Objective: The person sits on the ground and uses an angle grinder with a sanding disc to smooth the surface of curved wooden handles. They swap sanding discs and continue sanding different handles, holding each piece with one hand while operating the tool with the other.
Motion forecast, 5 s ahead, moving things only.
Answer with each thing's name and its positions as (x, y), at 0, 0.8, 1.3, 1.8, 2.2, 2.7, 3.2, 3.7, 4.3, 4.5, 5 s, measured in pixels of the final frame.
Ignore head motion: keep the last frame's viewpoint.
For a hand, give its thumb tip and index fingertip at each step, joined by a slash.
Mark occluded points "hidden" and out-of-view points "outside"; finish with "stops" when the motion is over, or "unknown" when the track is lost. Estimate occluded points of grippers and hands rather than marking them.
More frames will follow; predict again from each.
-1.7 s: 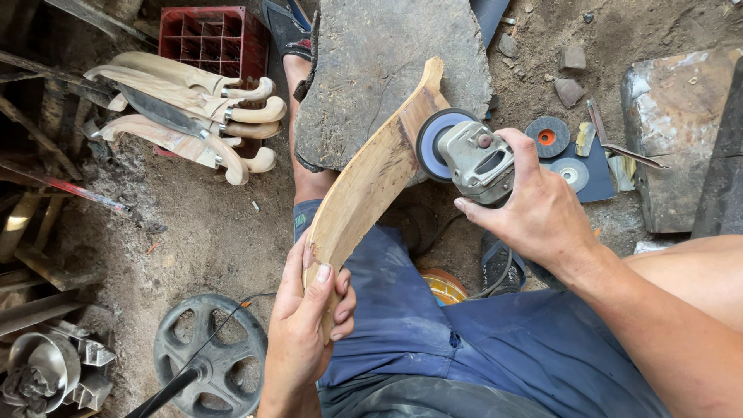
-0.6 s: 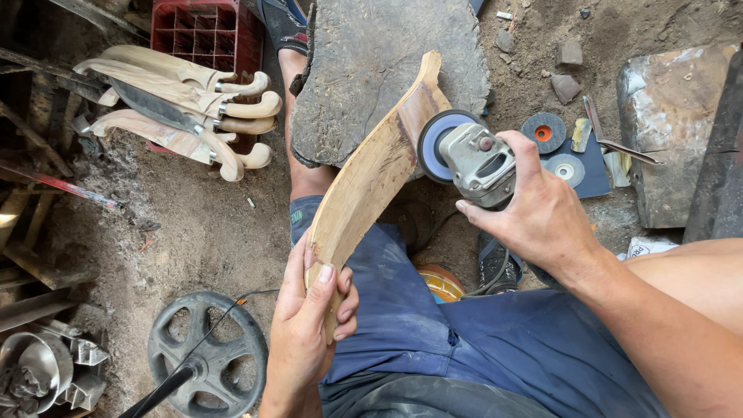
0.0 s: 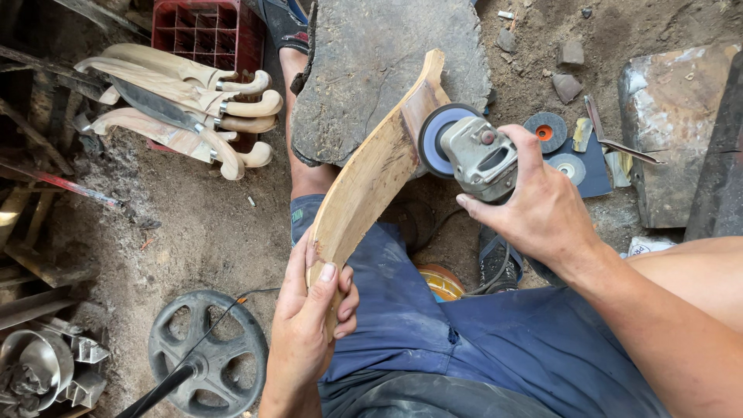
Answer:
angle grinder with sanding disc: (484, 163) (482, 160) (490, 155) (481, 164) (478, 151) (482, 142) (484, 134) (480, 127) (475, 105) (466, 108) (455, 100)
curved wooden knife sheath: (368, 182) (363, 180) (360, 179) (360, 181) (366, 179) (370, 180) (370, 180) (369, 179) (358, 165) (352, 163) (344, 153)
left hand: (331, 267)/(326, 222) (320, 263)/(317, 222) (316, 261)/(315, 223) (318, 263)/(316, 224) (326, 267)/(322, 224) (330, 269)/(325, 223) (333, 272)/(324, 225) (333, 273)/(323, 225) (306, 247)/(304, 209) (296, 239)/(294, 203) (276, 214)/(279, 186)
right hand: (464, 202)/(507, 126) (462, 197)/(503, 123) (466, 196)/(508, 123) (461, 202)/(501, 130) (458, 190)/(497, 116) (459, 183)/(502, 108) (458, 175)/(504, 99) (453, 167)/(501, 90) (445, 148)/(494, 72) (443, 149)/(491, 74) (433, 142)/(474, 69)

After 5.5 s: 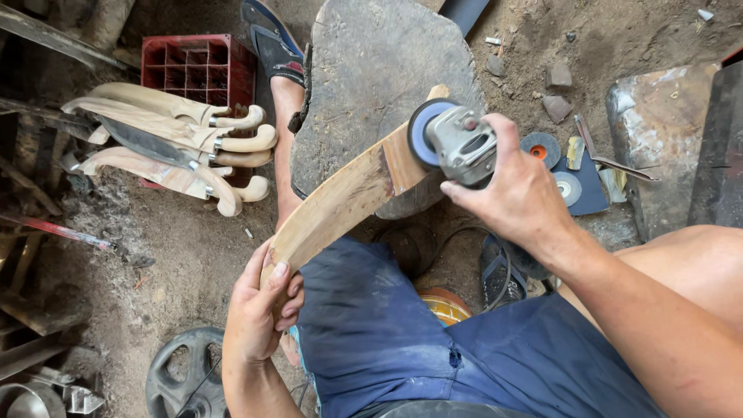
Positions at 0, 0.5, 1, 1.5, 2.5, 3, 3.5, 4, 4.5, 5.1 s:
angle grinder with sanding disc: (467, 149) (449, 186) (473, 182) (510, 163) (475, 194) (471, 199) (486, 180) (473, 179) (466, 167) (473, 149)
left hand: (284, 264)/(285, 233) (283, 264)/(285, 235) (286, 271)/(290, 242) (284, 273)/(301, 257) (295, 277)/(297, 249) (297, 279)/(296, 251) (291, 270)/(295, 244) (290, 267)/(294, 242) (290, 268)/(293, 243) (296, 273)/(297, 248)
right hand: (443, 192)/(481, 120) (439, 218)/(471, 148) (452, 221)/(488, 152) (481, 202)/(534, 135) (458, 229)/(492, 161) (457, 237)/(490, 166) (468, 219)/(507, 152) (457, 216)/(495, 148) (450, 205)/(485, 136) (451, 189)/(493, 118)

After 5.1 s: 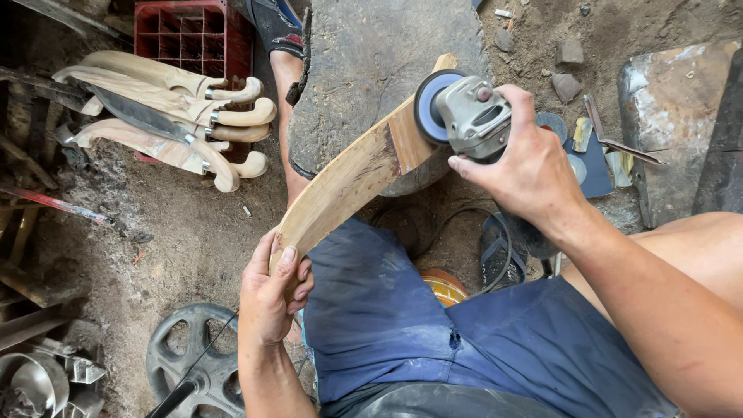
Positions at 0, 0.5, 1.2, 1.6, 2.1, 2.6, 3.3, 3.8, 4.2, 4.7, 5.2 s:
angle grinder with sanding disc: (478, 121) (473, 125) (467, 112) (464, 108) (468, 136) (473, 160) (479, 172) (479, 176) (482, 158) (468, 149) (460, 136)
left hand: (292, 247)/(294, 222) (290, 247)/(293, 222) (286, 242)/(290, 218) (289, 247)/(291, 222) (297, 258)/(296, 231) (300, 264)/(298, 235) (305, 268)/(301, 237) (306, 269)/(305, 238) (302, 263)/(300, 233) stops
right hand: (454, 163)/(501, 88) (451, 167)/(497, 91) (447, 151)/(493, 73) (443, 151)/(487, 73) (448, 179)/(490, 101) (454, 200)/(495, 126) (460, 211)/(501, 137) (462, 213)/(502, 140) (460, 200)/(504, 125) (450, 190)/(491, 112) (445, 177)/(486, 101)

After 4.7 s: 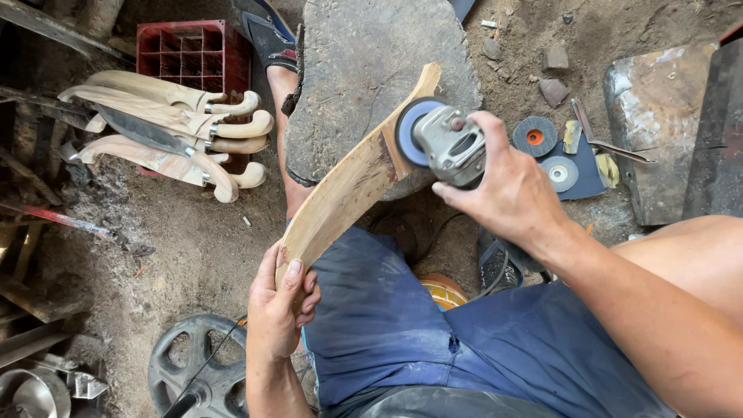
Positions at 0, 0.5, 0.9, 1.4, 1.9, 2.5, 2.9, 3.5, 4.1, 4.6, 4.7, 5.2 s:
angle grinder with sanding disc: (454, 149) (446, 137) (445, 135) (458, 146) (454, 165) (460, 165) (460, 172) (461, 168) (467, 152) (471, 141) (468, 145) (456, 175)
curved wooden knife sheath: (352, 187) (351, 185) (349, 185) (350, 190) (354, 194) (358, 193) (358, 196) (361, 197) (365, 198) (367, 198) (366, 197) (356, 195)
left hand: (297, 261)/(296, 234) (295, 260)/(295, 234) (292, 258)/(293, 233) (297, 263)/(299, 239) (305, 272)/(304, 244) (309, 274)/(308, 246) (311, 274)/(313, 245) (318, 280)/(317, 248) (323, 284)/(319, 248) (323, 285)/(320, 250) (323, 285)/(319, 249) (309, 275)/(307, 246)
right hand: (438, 188)/(473, 113) (433, 177)/(468, 103) (429, 175)/(465, 102) (439, 190)/(474, 118) (441, 200)/(479, 124) (445, 204)/(484, 127) (445, 210)/(483, 132) (446, 206)/(486, 129) (448, 194)/(490, 115) (448, 185)/(491, 107) (447, 188)/(490, 110) (444, 212)/(480, 136)

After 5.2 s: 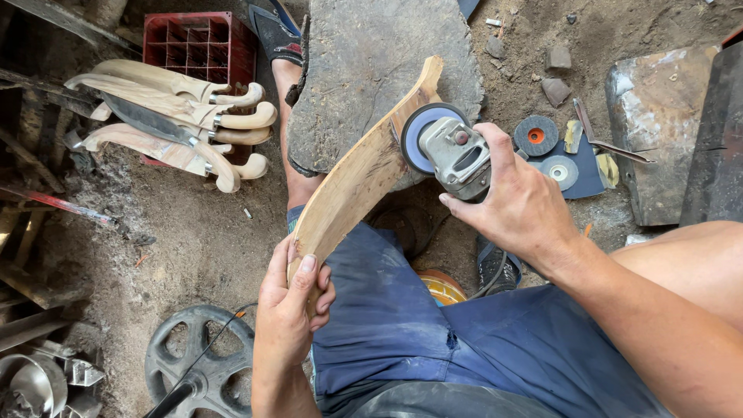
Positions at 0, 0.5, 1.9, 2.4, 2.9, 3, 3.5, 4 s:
angle grinder with sanding disc: (459, 161) (502, 126) (452, 148) (547, 88) (636, 51) (640, 53) (565, 85) (532, 107)
curved wooden knife sheath: (359, 181) (350, 175) (373, 173) (339, 137) (408, 94) (408, 94) (407, 87) (417, 100)
left hand: (311, 257)/(310, 230) (287, 240)/(300, 222) (340, 230)/(338, 235) (337, 211)/(349, 206) (469, 112)/(482, 104) (374, 58)/(363, 38) (305, 156)/(282, 146) (345, 185)/(341, 180)
right hand: (445, 198)/(483, 123) (471, 171)/(525, 97) (438, 182)/(475, 111) (502, 124)/(575, 57) (580, 97)/(674, 26) (581, 97)/(670, 30) (518, 125)/(602, 56) (494, 149)/(559, 82)

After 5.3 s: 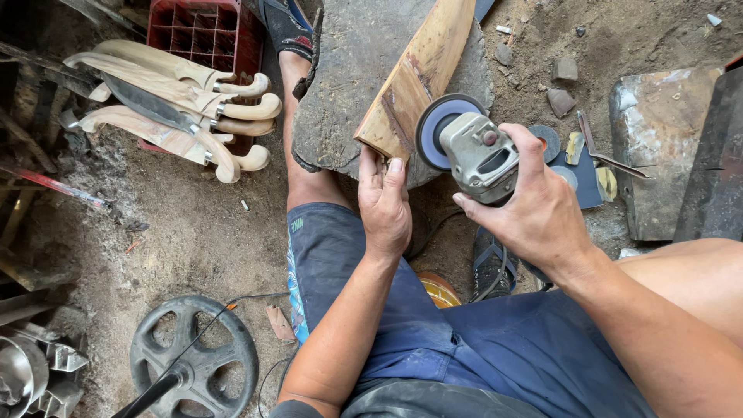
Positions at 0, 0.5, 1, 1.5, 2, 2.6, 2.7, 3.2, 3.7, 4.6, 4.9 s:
angle grinder with sanding disc: (484, 161) (483, 160) (487, 155) (486, 155) (489, 150) (488, 145) (485, 147) (486, 136) (485, 130) (484, 108) (484, 104)
curved wooden knife sheath: (427, 64) (431, 62) (431, 60) (431, 61) (430, 64) (436, 59) (439, 52) (440, 51) (442, 46) (447, 33) (447, 30)
right hand: (460, 201)/(506, 123) (459, 200)/(507, 122) (461, 197)/(509, 119) (460, 194)/(509, 116) (462, 194)/(510, 116) (460, 190)/(511, 109) (458, 189)/(510, 106) (456, 181)/(510, 98) (453, 177)/(509, 91) (452, 158)/(509, 70) (449, 152)/(506, 65)

